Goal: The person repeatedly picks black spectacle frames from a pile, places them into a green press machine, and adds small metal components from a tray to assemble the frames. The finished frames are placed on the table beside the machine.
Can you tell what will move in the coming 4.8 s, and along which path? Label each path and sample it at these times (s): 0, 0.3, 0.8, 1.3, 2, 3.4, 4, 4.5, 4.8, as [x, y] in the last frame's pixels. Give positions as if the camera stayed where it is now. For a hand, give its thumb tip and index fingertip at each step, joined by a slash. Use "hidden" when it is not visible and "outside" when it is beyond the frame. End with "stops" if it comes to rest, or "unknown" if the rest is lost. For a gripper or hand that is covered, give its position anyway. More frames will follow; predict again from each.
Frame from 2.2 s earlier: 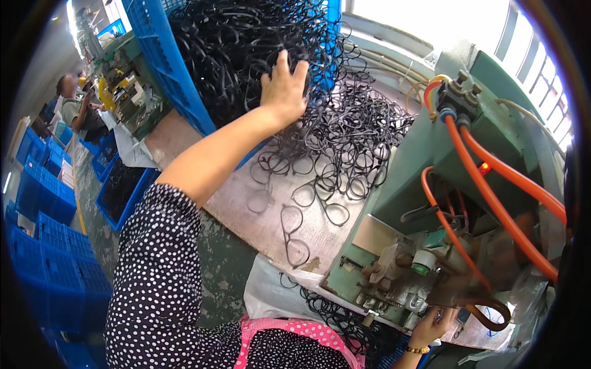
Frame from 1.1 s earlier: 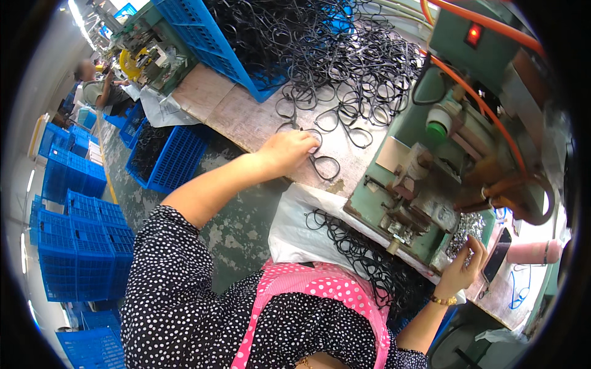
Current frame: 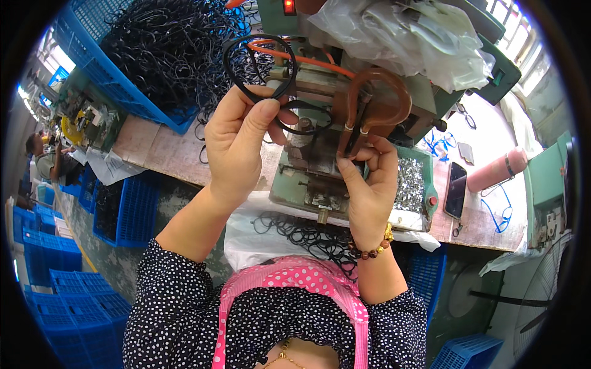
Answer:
black spectacle frame: [277, 90] [332, 148] [360, 161] [394, 158] [386, 159] hidden hidden hidden hidden
black spectacle frame: [204, 144] [204, 144] [204, 144] [204, 144] [190, 127] [265, 93] [354, 148] [362, 155] [382, 153]
left hand: [265, 98]/[276, 90] [318, 162]/[321, 155] [342, 175]/[337, 158] [335, 171]/[333, 152] [198, 134]/[193, 133] [262, 120]/[282, 111] [333, 164]/[334, 158] [344, 174]/[339, 159] [339, 171]/[340, 156]
right hand: [340, 161]/[363, 136] [349, 163]/[369, 134] [432, 182]/[436, 173] [401, 181]/[406, 177] [409, 185]/[410, 180] [338, 159]/[361, 131] [368, 162]/[383, 142] [412, 192]/[419, 181] [394, 184]/[398, 183]

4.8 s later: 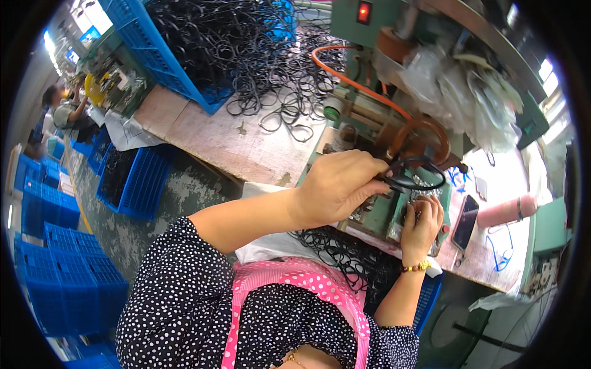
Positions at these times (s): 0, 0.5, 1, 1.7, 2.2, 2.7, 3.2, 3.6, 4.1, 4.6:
black spectacle frame: [279, 116] [281, 126] [276, 120] [256, 102] [293, 107] [321, 90] [386, 165] [391, 167] [407, 175] [411, 176]
left hand: [375, 186]/[380, 173] [270, 148]/[270, 141] [281, 108]/[274, 114] [274, 107]/[275, 111] [295, 114]/[291, 108] [315, 111]/[323, 105] [377, 180]/[377, 173] [381, 182]/[377, 172] [388, 188]/[383, 172] [333, 164]/[333, 148]
right hand: [413, 207]/[417, 206] [415, 210]/[419, 209] [425, 210]/[427, 207] [422, 213]/[421, 208] [399, 190]/[402, 183] [375, 178]/[395, 160] [398, 185]/[415, 168] [456, 222]/[469, 214] [412, 217]/[421, 207] [424, 210]/[425, 207]

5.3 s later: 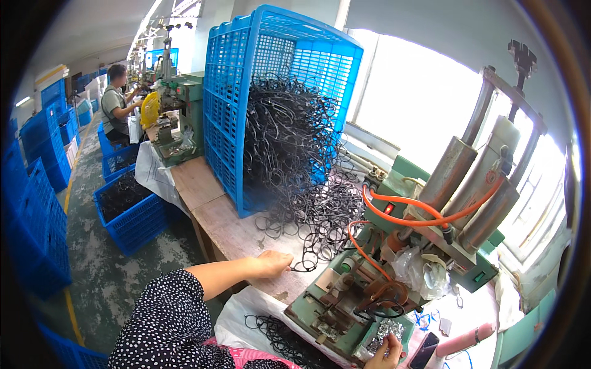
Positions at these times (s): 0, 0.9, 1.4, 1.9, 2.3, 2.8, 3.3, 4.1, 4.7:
black spectacle frame: [305, 262] [302, 259] [341, 248] [334, 259] [368, 301] [365, 311] [388, 318] [388, 318] hidden
black spectacle frame: hidden hidden hidden hidden [302, 261] [302, 261] [302, 261] [287, 260] [316, 272]
left hand: [288, 269]/[288, 263] [296, 257]/[301, 259] [343, 258]/[350, 255] [341, 278]/[348, 273] [359, 308]/[362, 303] [358, 317]/[363, 307] [324, 283]/[329, 274] [282, 269]/[280, 263] [311, 272]/[318, 269]
right hand: [385, 342]/[389, 336] [387, 343]/[389, 336] [355, 309]/[379, 297] [356, 309]/[380, 295] [385, 327]/[400, 317] [378, 345]/[386, 339] [377, 341]/[380, 341] [387, 340]/[391, 339] [382, 333]/[387, 328]

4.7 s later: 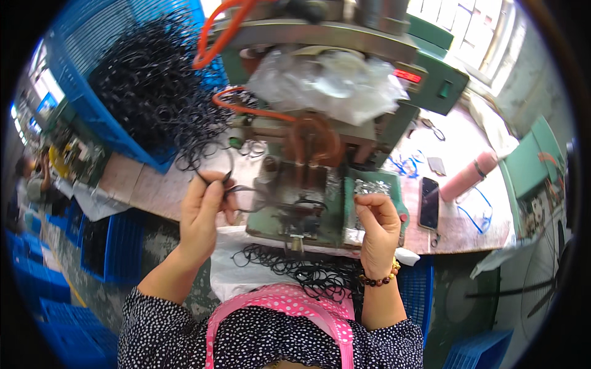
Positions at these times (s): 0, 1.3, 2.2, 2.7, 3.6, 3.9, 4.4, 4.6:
black spectacle frame: [224, 181] [317, 187] [334, 186] [334, 186] hidden hidden hidden hidden
black spectacle frame: hidden hidden hidden hidden [228, 170] [233, 194] [234, 130] [233, 134]
left hand: [215, 185]/[225, 176] [303, 201]/[297, 190] [284, 197]/[282, 180] [254, 188]/[255, 175] [225, 166]/[224, 170] [231, 184]/[233, 190] [233, 146]/[237, 135] [235, 157]/[241, 147]
right hand: [357, 207]/[359, 200] [387, 198]/[391, 183] [376, 208]/[378, 205] [380, 208]/[380, 202] [379, 210]/[378, 205] [376, 209]/[376, 204] [304, 195]/[323, 167] [304, 195]/[323, 166]

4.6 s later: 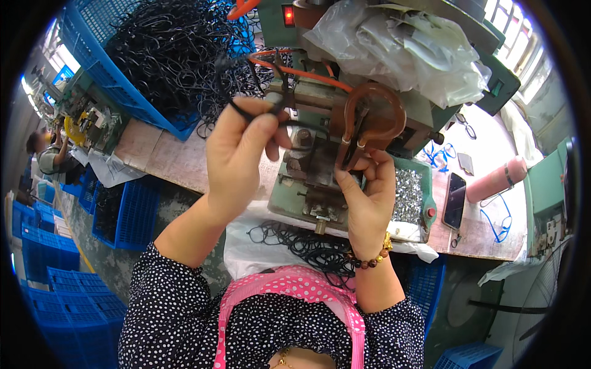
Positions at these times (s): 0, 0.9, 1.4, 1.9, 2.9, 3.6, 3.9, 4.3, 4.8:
black spectacle frame: [270, 100] [369, 174] hidden hidden hidden hidden hidden hidden hidden
black spectacle frame: hidden hidden hidden hidden [281, 123] [276, 133] [251, 171] [274, 111] [281, 103]
left hand: [271, 126]/[278, 115] [345, 187]/[339, 174] [366, 176]/[359, 166] [352, 193]/[349, 163] [233, 169]/[226, 158] [279, 152]/[274, 147] [250, 164]/[247, 167] [260, 135]/[264, 121] [270, 124]/[276, 112]
right hand: [339, 175]/[362, 147] [415, 200]/[417, 188] [395, 187]/[406, 175] [412, 193]/[421, 190] [414, 200]/[416, 191] [408, 204]/[409, 199] [408, 201]/[409, 196] [350, 180]/[369, 159] [339, 175]/[364, 147]

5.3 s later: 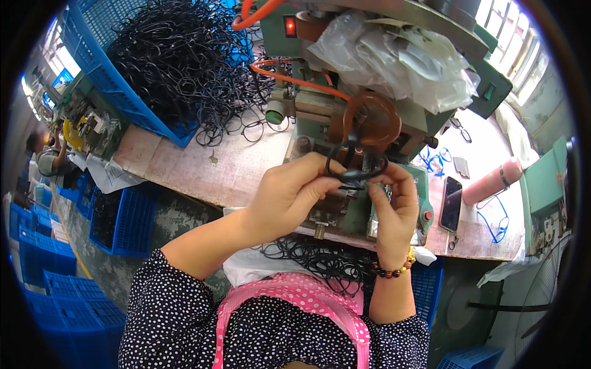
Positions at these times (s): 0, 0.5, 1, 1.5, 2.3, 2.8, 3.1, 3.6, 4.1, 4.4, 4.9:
black spectacle frame: [356, 167] [369, 183] [388, 157] [380, 176] [380, 176] hidden hidden hidden hidden hidden hidden
black spectacle frame: hidden [258, 130] [258, 130] [258, 130] [250, 159] [241, 155] [244, 139] [310, 162] [354, 177] [364, 180] [381, 183]
left hand: [330, 182]/[335, 174] [340, 196]/[339, 178] [355, 188]/[350, 170] [298, 172]/[297, 149] [248, 156]/[254, 146] [239, 171]/[237, 169] [235, 149]/[242, 139] [298, 174]/[303, 164] [341, 190]/[337, 178] [343, 196]/[338, 179] [256, 148]/[252, 139]
right hand: [372, 187]/[383, 165] [430, 210]/[437, 200] [395, 199]/[404, 191] [409, 204]/[412, 206] [405, 209]/[404, 202] [409, 207]/[409, 203] [355, 189]/[367, 169] [344, 183]/[365, 154] [423, 199]/[434, 184] [408, 210]/[412, 200] [399, 202]/[401, 200]

